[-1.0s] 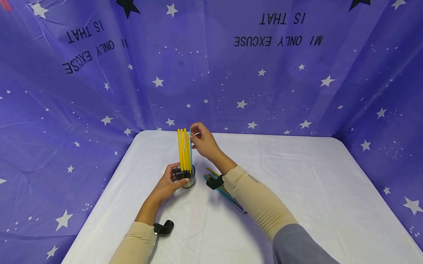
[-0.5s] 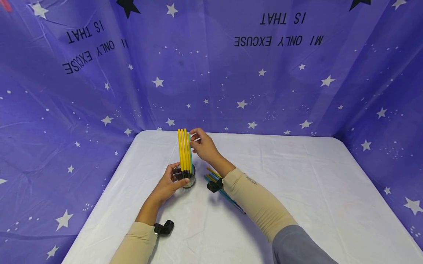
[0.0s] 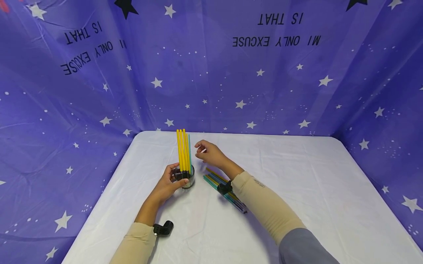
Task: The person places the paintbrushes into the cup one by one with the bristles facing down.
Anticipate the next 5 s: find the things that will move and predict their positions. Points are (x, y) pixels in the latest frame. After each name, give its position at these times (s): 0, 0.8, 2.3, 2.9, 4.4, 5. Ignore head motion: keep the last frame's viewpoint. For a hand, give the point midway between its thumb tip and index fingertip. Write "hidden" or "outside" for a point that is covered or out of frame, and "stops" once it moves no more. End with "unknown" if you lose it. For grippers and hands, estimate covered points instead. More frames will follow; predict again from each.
yellow paintbrush: (224, 183) (224, 183) (222, 170) (215, 160) (190, 153) (190, 157)
right hand: (195, 151) (207, 169) (208, 157) (203, 141) (189, 132) (189, 137)

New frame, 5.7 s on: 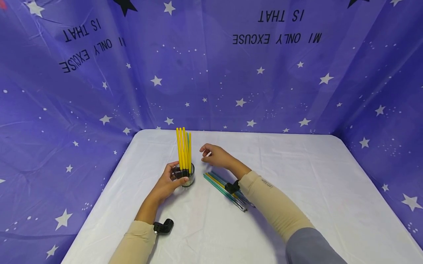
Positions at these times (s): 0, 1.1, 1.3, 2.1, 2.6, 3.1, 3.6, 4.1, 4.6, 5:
teal paintbrush: (233, 188) (233, 188) (233, 189) (225, 173) (211, 159) (201, 145) (194, 143) (192, 154) stops
right hand: (201, 156) (214, 175) (214, 175) (208, 155) (201, 138) (198, 123) (195, 121) (191, 135) (191, 140) (195, 155)

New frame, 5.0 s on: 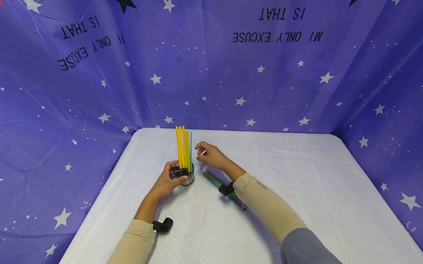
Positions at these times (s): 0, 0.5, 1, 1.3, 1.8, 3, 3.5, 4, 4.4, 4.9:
teal paintbrush: (229, 189) (229, 189) (229, 189) (229, 189) (229, 188) (225, 170) (213, 158) (200, 145) (195, 148) (192, 155)
right hand: (195, 154) (205, 168) (209, 175) (210, 175) (211, 175) (211, 150) (208, 133) (205, 117) (197, 123) (191, 133)

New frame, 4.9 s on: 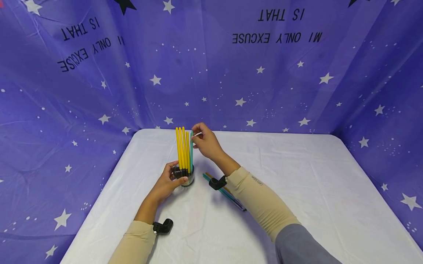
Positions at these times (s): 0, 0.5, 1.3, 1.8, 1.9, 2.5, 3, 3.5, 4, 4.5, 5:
yellow paintbrush: (226, 188) (226, 188) (226, 188) (226, 188) (226, 188) (225, 188) (225, 186) (223, 180) (217, 170) (203, 151) (196, 144)
right hand: (191, 134) (193, 135) (200, 156) (207, 171) (208, 173) (209, 177) (210, 175) (209, 164) (206, 149) (202, 129) (200, 122)

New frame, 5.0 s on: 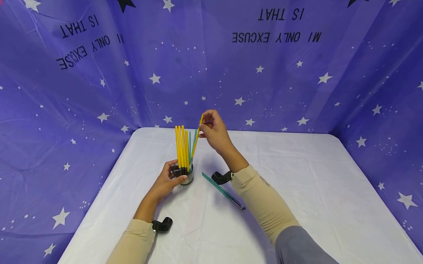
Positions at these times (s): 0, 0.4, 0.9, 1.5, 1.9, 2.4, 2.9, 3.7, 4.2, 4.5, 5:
yellow paintbrush: (196, 143) (192, 152) (190, 156) stops
teal paintbrush: (224, 191) (224, 191) (224, 191) (224, 191) (224, 191) (224, 191) (224, 191) (223, 189) (220, 181) (215, 174) (204, 156)
right hand: (200, 121) (193, 132) (191, 138) (194, 146) (197, 157) (202, 171) (205, 177) (206, 175) (205, 162) (203, 151) (203, 131)

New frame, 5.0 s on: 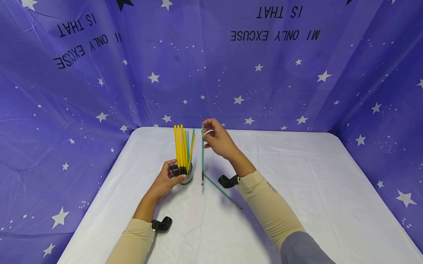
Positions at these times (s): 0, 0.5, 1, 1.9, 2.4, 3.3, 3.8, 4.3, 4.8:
teal paintbrush: (203, 155) (196, 144) (192, 154) stops
teal paintbrush: (222, 191) (222, 191) (222, 191) (222, 191) (222, 191) (222, 190) (221, 186) (206, 161) (198, 147)
right hand: (202, 130) (202, 122) (194, 133) (195, 149) (199, 167) (205, 178) (205, 166) (207, 137) (208, 127)

